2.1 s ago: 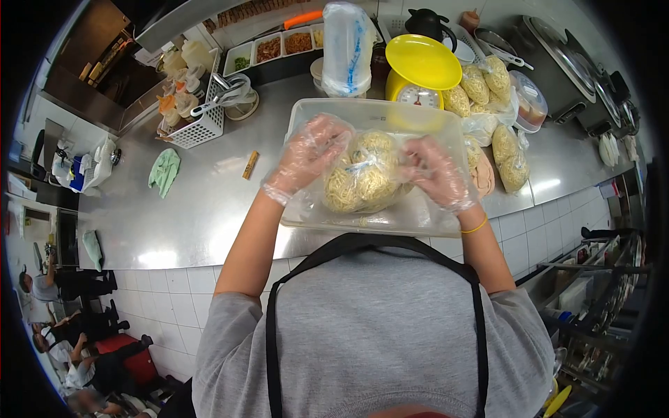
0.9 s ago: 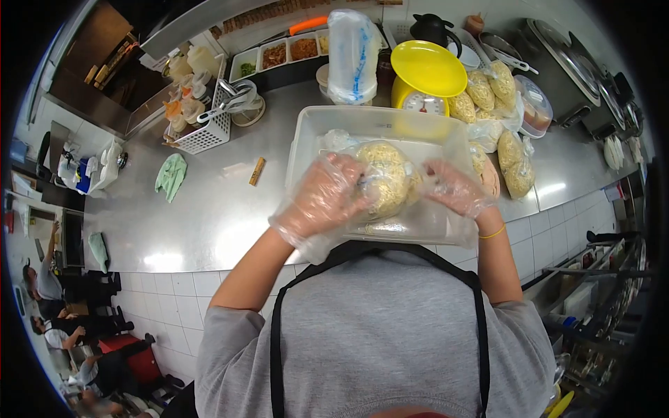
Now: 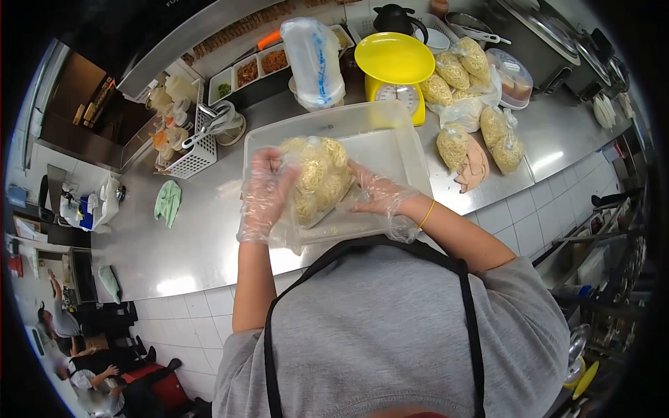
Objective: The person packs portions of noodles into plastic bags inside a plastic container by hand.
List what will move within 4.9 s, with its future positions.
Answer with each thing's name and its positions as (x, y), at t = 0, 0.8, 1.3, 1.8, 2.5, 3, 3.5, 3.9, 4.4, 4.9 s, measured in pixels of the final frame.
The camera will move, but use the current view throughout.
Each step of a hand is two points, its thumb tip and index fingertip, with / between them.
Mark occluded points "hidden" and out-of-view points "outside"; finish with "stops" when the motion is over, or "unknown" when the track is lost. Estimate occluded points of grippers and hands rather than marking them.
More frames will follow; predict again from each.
large tied bag of noodle portions: (316, 178) (324, 192) (271, 186) (279, 173) (270, 176) (252, 183) stops
large clear plastic bag: (502, 139) (502, 139) (502, 139) (502, 139) (510, 132) (363, 158) (357, 192) (350, 193) stops
small bagged noodle portion: (507, 154) (507, 154) (507, 154) (507, 154) (509, 149) (394, 171) (363, 190) stops
small bagged noodle portion: (494, 124) (494, 124) (494, 124) (494, 124) (506, 116) (343, 162) (338, 210) (333, 208) stops
left hand: (292, 169)/(275, 154) (318, 196)/(298, 174) (246, 185)/(223, 168) (292, 194)/(272, 162) (302, 215)/(303, 204) (336, 177)/(304, 138) (346, 200)/(348, 176) (344, 190)/(339, 174) (342, 187)/(343, 175) (345, 191)/(344, 177)
right hand: (347, 207)/(346, 153) (358, 159)/(324, 180) (281, 167)/(283, 175) (407, 120)/(405, 88) (522, 128)/(536, 124) (404, 147)/(391, 124) (358, 162)/(358, 154) (354, 178)/(351, 168) stops

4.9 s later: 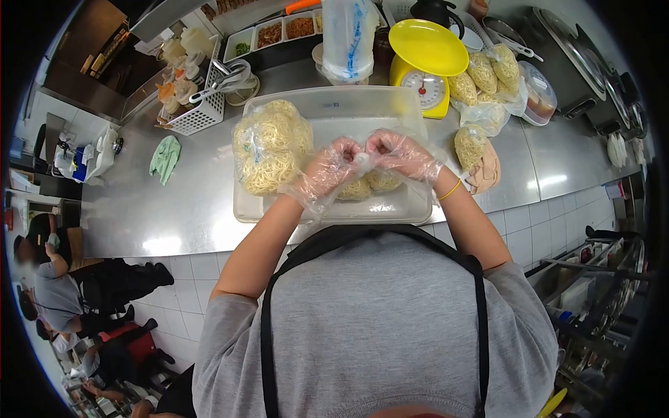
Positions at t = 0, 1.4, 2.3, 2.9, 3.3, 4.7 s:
large clear plastic bag: (365, 175) (368, 167) (369, 152) (365, 158) (369, 181) (369, 184)
left hand: (360, 170)/(360, 156) (373, 141)/(369, 129) (364, 122)/(358, 113) (354, 129)/(347, 128) (353, 173)/(330, 166) (363, 195)/(370, 184)
right hand: (372, 163)/(371, 153) (374, 172)/(368, 141) (400, 118)/(398, 100) (382, 147)/(385, 130) (397, 217)/(402, 191) (391, 205)/(387, 196)

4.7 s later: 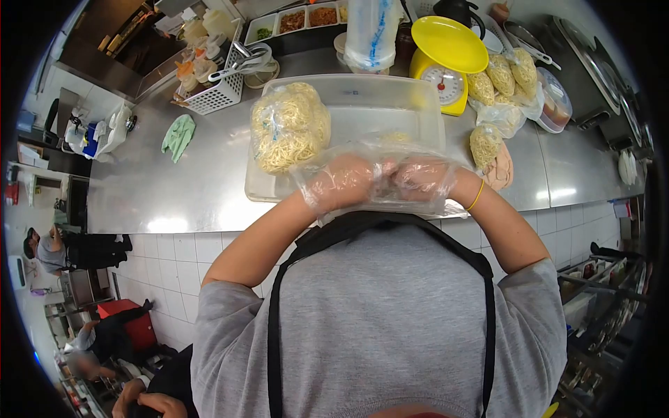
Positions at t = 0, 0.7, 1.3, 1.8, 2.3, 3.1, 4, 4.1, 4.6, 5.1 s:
large clear plastic bag: (385, 170) (377, 171) (382, 174) (383, 169) (396, 173) (382, 174) (387, 178) (389, 176) (392, 191) (383, 178)
small bagged noodle portion: (400, 160) (400, 160) (400, 160) (393, 158) (389, 97) (388, 119) stops
small bagged noodle portion: (372, 168) (372, 168) (372, 168) (372, 168) (372, 168) hidden (394, 167) (394, 166) (396, 149) (348, 108)
left hand: (378, 180)/(386, 171) (355, 182)/(358, 146) (357, 186)/(359, 139) (360, 186)/(361, 132) (365, 190)/(369, 134) (353, 161)/(361, 139) (355, 178)/(360, 158) (346, 175)/(356, 156) (355, 180)/(367, 151) (357, 165)/(368, 140)
right hand: (405, 194)/(401, 185) (394, 157)/(396, 149) (413, 165)/(410, 153) (415, 170)/(407, 154) (430, 95)/(429, 80) (369, 176)/(367, 163) (411, 170)/(413, 162) (411, 165)/(413, 155) (416, 139)/(421, 141) (375, 169)/(375, 162)

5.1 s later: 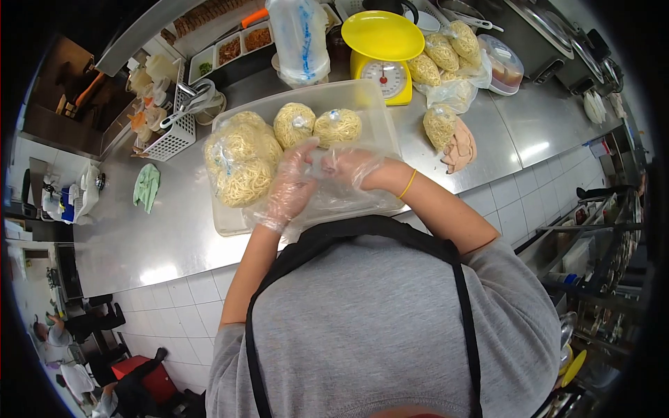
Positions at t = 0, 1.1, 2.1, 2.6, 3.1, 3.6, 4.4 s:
large clear plastic bag: (340, 186) (331, 173) (340, 172) (348, 161) (353, 161) (337, 175) (334, 171)
small bagged noodle portion: (464, 42) (464, 42) (464, 42) (462, 36) (475, 46) (342, 177) (352, 161)
left hand: (312, 180)/(316, 153) (313, 170)/(308, 141) (302, 175)/(309, 168) (316, 170)/(319, 143) (322, 172)/(311, 143) (321, 192)/(303, 145) (308, 180)/(320, 157)
right hand: (330, 179)/(329, 172) (348, 183)/(344, 166) (362, 176)/(359, 155) (457, 54)/(453, 27) (486, 60)/(491, 54) (353, 177)/(347, 166) (357, 173)/(342, 147)

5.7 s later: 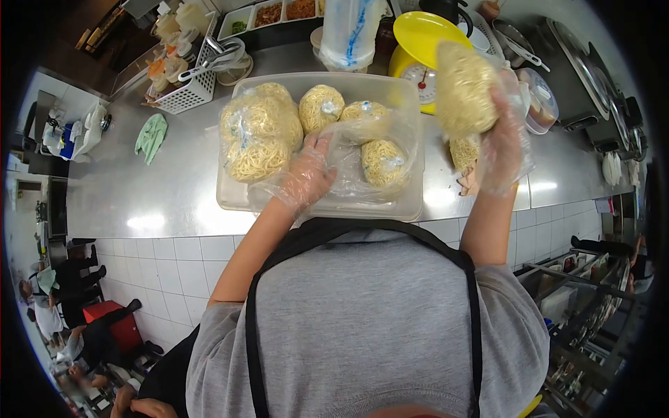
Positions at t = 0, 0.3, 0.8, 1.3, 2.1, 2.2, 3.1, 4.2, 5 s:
large clear plastic bag: (368, 162) (362, 172) (366, 169) (366, 169) (340, 193) (338, 194) (358, 176) (350, 161) (352, 157)
small bagged noodle portion: (465, 91) (350, 184) (352, 179) stops
small bagged noodle portion: (465, 87) (465, 87) (465, 85) (465, 83) (349, 166) (354, 166) (336, 159) (332, 181) (327, 168)
left hand: (331, 172)/(326, 136) (329, 175)/(329, 136) (327, 183)/(331, 139) (328, 180)/(327, 139) (339, 181)/(342, 161) (346, 176)/(352, 156) (309, 155)/(315, 117) (303, 128)/(308, 122) (305, 98)/(308, 99)
right hand: (493, 83)/(494, 78) (347, 168)/(352, 156) (424, 81)/(432, 79) (456, 73)/(470, 63) (356, 165)/(361, 139) (361, 171)/(370, 138) (345, 157)/(336, 128) (327, 178)/(326, 165) (375, 173)/(366, 149)

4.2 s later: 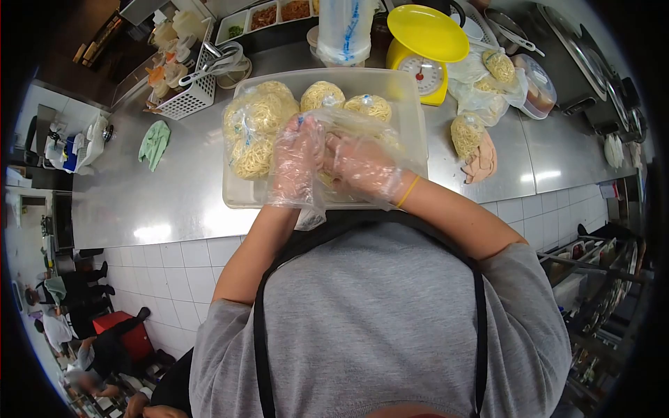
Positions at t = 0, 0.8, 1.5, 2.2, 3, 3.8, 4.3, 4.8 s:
large clear plastic bag: (353, 152) (355, 146) (360, 140) (345, 136) (370, 137) (377, 122) (361, 119) (374, 143)
small bagged noodle portion: (389, 168) (389, 168) (389, 168) (389, 168) (389, 168) (389, 168) (395, 155) (400, 185)
small bagged noodle portion: (357, 171) (357, 171) (357, 171) hidden hidden hidden (366, 157) (370, 184)
small bagged noodle portion: (337, 172) (331, 160) (333, 167) (328, 149) (344, 174) (349, 168) (333, 159) (336, 181)
left hand: (306, 121)/(309, 116) (306, 91)/(308, 92) (326, 84)/(331, 89) (309, 87)/(313, 92) (374, 165)/(375, 149) (384, 148)/(381, 136) (281, 131)/(288, 113) (340, 150)/(336, 125)
right hand: (332, 171)/(330, 157) (379, 161)/(369, 139) (341, 155)/(321, 137) (320, 168)/(320, 159) (403, 115)/(404, 88) (423, 105)/(415, 84) (437, 65)/(430, 57) (443, 99)/(431, 88)

